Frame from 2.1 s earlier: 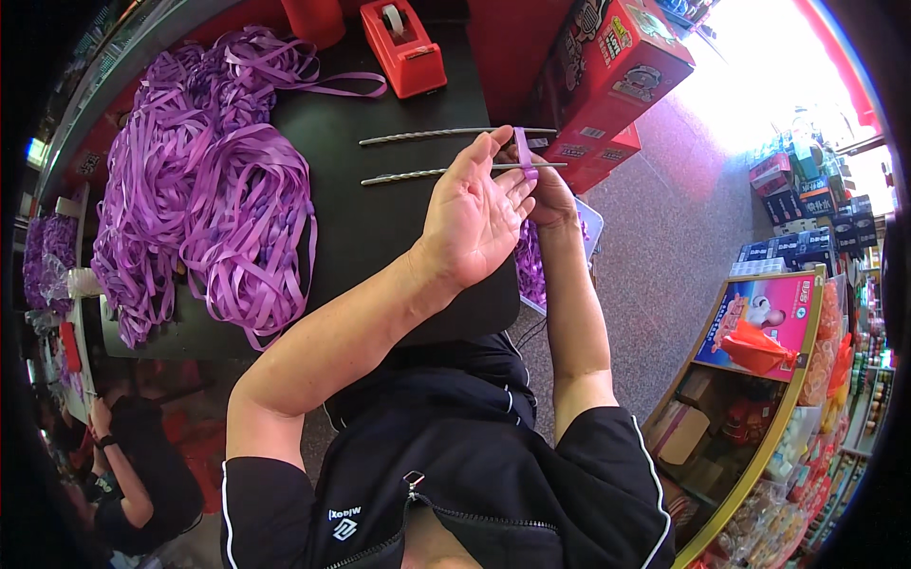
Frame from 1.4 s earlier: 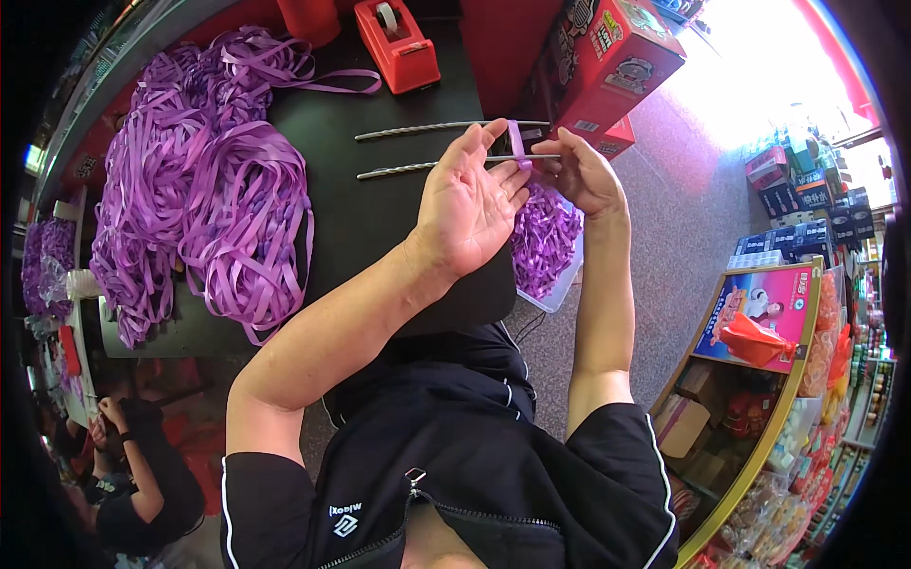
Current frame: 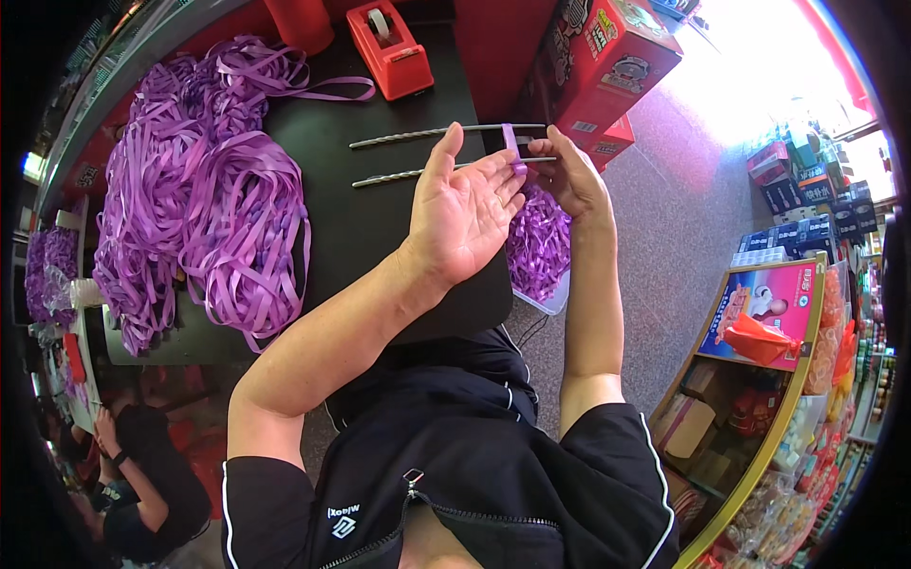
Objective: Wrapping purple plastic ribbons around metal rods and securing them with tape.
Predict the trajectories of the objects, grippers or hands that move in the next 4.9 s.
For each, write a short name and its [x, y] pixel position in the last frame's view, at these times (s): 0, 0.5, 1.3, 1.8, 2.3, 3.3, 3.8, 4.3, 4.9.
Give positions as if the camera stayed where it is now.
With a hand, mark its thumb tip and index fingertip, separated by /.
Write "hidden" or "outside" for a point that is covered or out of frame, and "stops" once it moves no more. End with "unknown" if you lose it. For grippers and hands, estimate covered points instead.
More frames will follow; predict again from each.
right hand: [549, 133]/[533, 144] [546, 131]/[535, 142] [536, 140]/[530, 142] [507, 143]/[495, 144] [561, 144]/[559, 145] [533, 132]/[527, 143] [539, 108]/[546, 107] [514, 123]/[510, 122] [528, 155]/[527, 163]

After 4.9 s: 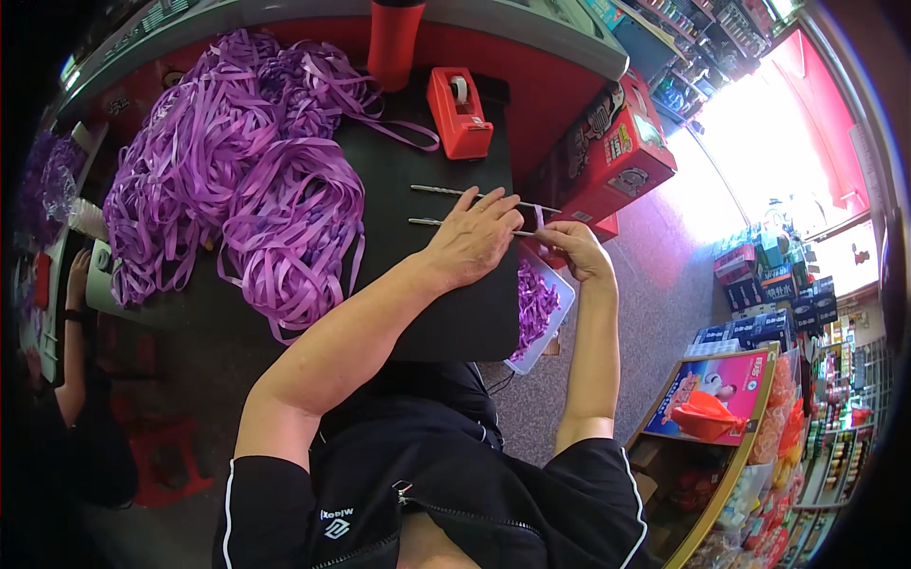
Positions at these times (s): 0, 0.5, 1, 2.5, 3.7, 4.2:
purple plastic ribbon: hidden hidden hidden hidden [382, 235] [540, 303]
left hand: [508, 236]/[512, 224] [508, 236]/[515, 222] [507, 235]/[513, 224] [357, 377]/[339, 351] [358, 378]/[344, 352] [471, 366]/[486, 322]
right hand: [538, 231]/[535, 237] [539, 202]/[533, 203] [561, 211]/[550, 219] [469, 230]/[464, 214] [461, 60]/[450, 60] [602, 264]/[603, 252]

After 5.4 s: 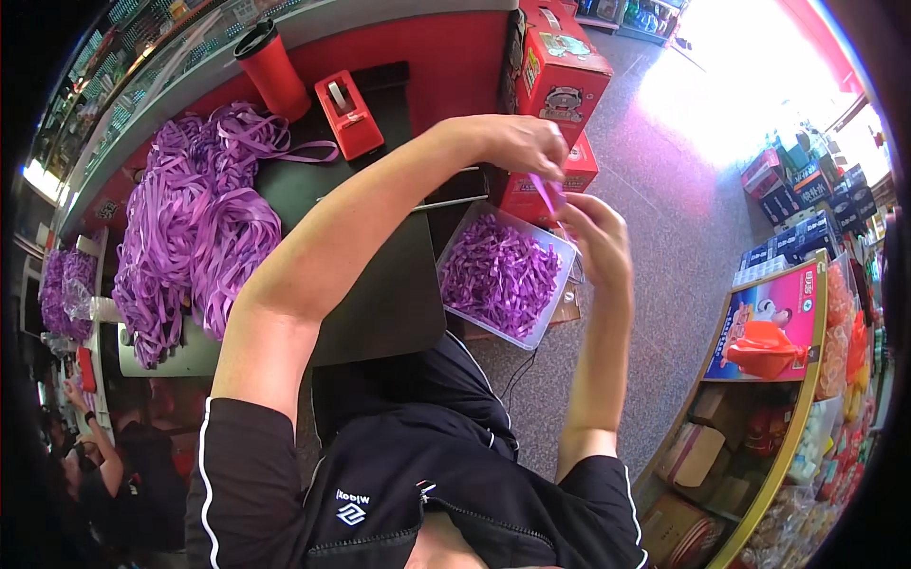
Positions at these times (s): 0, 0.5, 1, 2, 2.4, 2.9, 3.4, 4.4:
purple plastic ribbon: [547, 196] [460, 183] [449, 198] [453, 198] [462, 213] [457, 223] [452, 227] [479, 290]
left hand: [559, 186]/[554, 181] [455, 158]/[454, 153] [449, 174]/[451, 170] [449, 174]/[446, 171] unknown
right hand: [566, 209]/[560, 199] [470, 186]/[467, 183] [467, 189]/[464, 183] [464, 211]/[465, 203] [470, 250]/[472, 244] [469, 267]/[472, 264] [467, 284]/[465, 276] [493, 425]/[499, 404]

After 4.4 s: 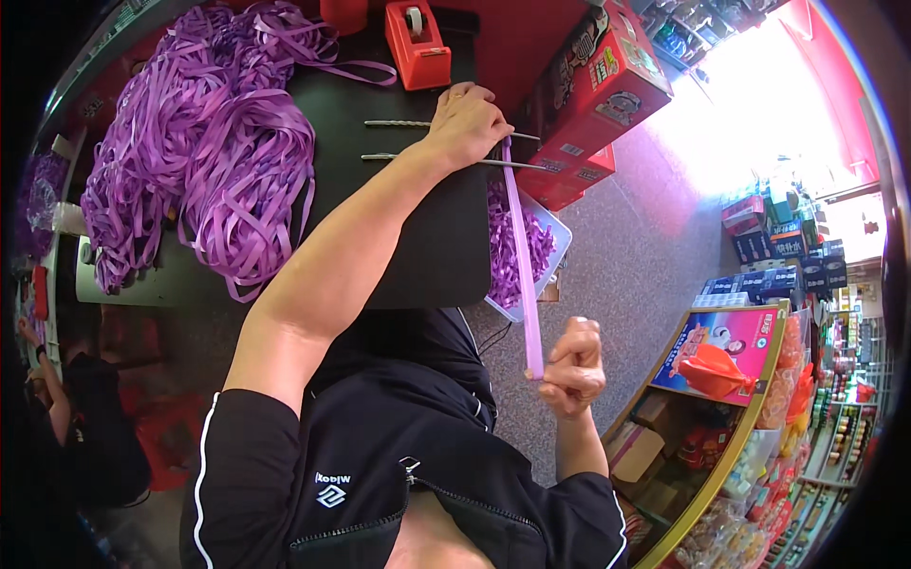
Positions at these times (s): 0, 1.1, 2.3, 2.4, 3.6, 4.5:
purple plastic ribbon: [522, 256] [545, 250] [511, 162] [513, 161] [516, 180] [517, 172]
right hand: [529, 393]/[535, 372] [569, 377]/[574, 354] [500, 139]/[481, 140] [495, 156]/[479, 155] [577, 230]/[532, 223] [581, 208]/[550, 190]

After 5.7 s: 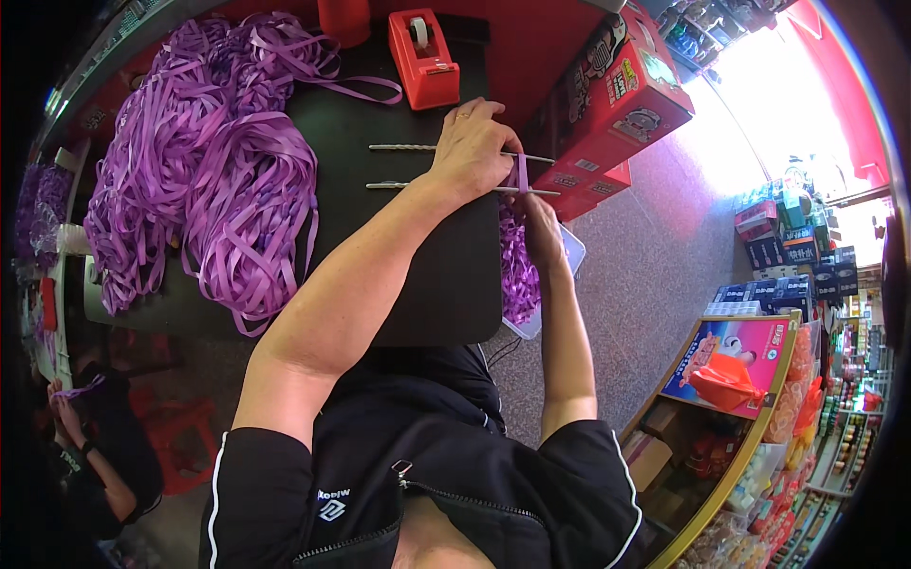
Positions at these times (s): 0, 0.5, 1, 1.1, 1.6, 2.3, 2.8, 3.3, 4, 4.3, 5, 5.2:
piece of clear tape: hidden hidden hidden hidden hidden hidden hidden [453, 67] [462, 66] [457, 67] [545, 125] [539, 162]
left hand: [499, 157]/[512, 150] [505, 141]/[513, 125] [532, 178]/[531, 172] [530, 159]/[543, 171] [513, 144]/[519, 155] [492, 131]/[522, 147] [503, 132]/[546, 129] [502, 130]/[531, 147] [499, 128]/[546, 129] [495, 130]/[544, 136] [493, 135]/[522, 142] [504, 143]/[534, 149]
right hand: [523, 189]/[505, 193] [538, 205]/[518, 205] [554, 177]/[526, 201] [555, 180]/[525, 203] [545, 198]/[519, 203] [550, 112]/[535, 106] [444, 41]/[448, 56] [466, 44]/[473, 58] [465, 74]/[467, 81] [463, 72]/[463, 82] [563, 128]/[547, 135] [568, 159]/[548, 169]

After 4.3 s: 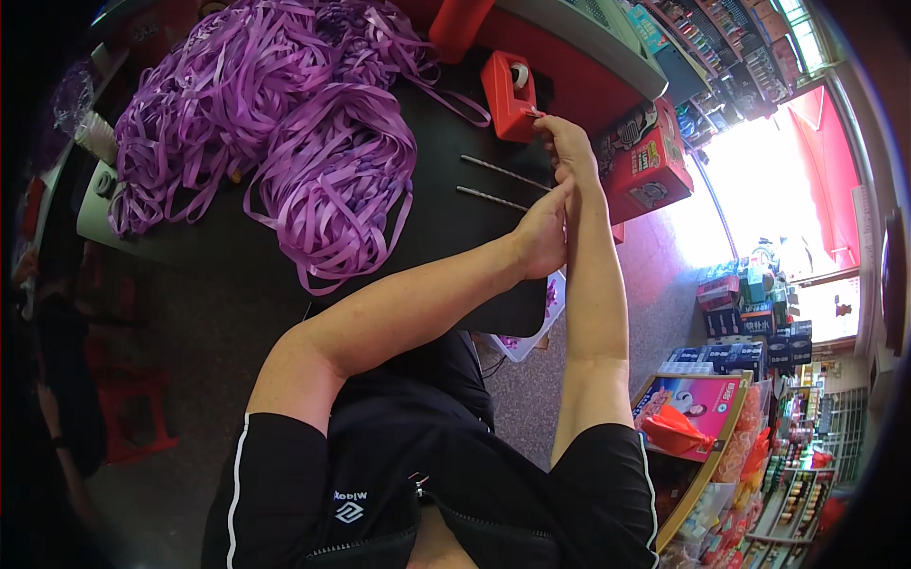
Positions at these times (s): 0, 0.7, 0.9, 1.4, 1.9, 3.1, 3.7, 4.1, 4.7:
piece of clear tape: [534, 114] [597, 181] [588, 208] [588, 214] [584, 229] hidden hidden hidden hidden
left hand: [570, 175]/[600, 189] [564, 178]/[570, 189] [572, 187]/[579, 197] [588, 211]/[583, 211] [587, 214]/[585, 216] [566, 180]/[572, 190] [567, 181]/[576, 190] [557, 180]/[563, 189] unknown
right hand: [538, 120]/[534, 128] [610, 186]/[595, 189] [611, 210]/[594, 214] [596, 213]/[587, 217] [605, 223]/[589, 215] [563, 210]/[573, 206] [587, 203]/[582, 204] [562, 212]/[556, 206] [557, 220]/[541, 202]

